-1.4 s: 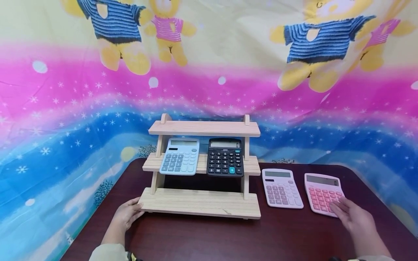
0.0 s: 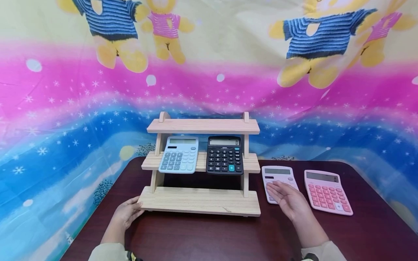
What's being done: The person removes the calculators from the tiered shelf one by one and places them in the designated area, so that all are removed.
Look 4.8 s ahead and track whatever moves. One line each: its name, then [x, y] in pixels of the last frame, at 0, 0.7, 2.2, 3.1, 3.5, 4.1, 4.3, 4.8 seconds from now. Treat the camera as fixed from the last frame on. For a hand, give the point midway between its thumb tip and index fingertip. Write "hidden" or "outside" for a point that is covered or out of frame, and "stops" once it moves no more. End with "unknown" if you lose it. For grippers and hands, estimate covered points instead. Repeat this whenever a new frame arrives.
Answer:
black calculator: [225, 155] [225, 155] [225, 155] [226, 156] [226, 160] [232, 165] [235, 166] [246, 170]
right hand: [278, 182] [256, 177] [241, 169] [243, 172] [245, 175] [252, 182] [256, 183] [270, 191]

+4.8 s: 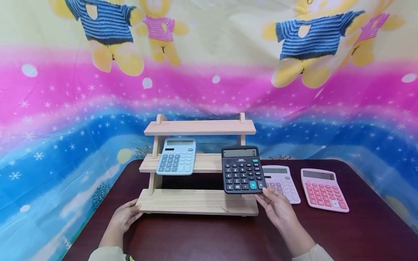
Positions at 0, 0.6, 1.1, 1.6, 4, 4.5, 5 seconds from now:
black calculator: [243, 170] [255, 177] [269, 186] [279, 196] hidden [295, 233] [295, 233]
right hand: [266, 190] [281, 199] [297, 209] [307, 221] unknown

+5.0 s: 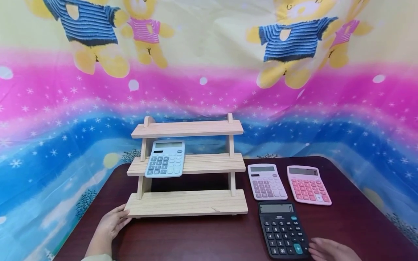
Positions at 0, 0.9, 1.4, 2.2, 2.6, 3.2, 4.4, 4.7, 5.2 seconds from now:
right hand: [313, 241] [273, 209] [255, 199] [235, 188] [223, 184] [211, 177] [189, 166] [185, 165] [183, 167]

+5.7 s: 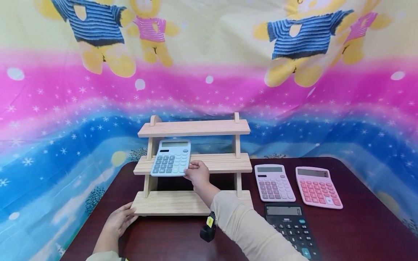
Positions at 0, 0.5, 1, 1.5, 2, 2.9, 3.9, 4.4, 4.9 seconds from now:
light blue calculator: [172, 158] [173, 158] [173, 160] [173, 162] [170, 163] [187, 159] [216, 162] [232, 171] [254, 179]
right hand: [188, 167] [189, 168] [187, 173] [188, 174] [189, 174] [209, 172] [241, 180] [256, 189] [278, 199]

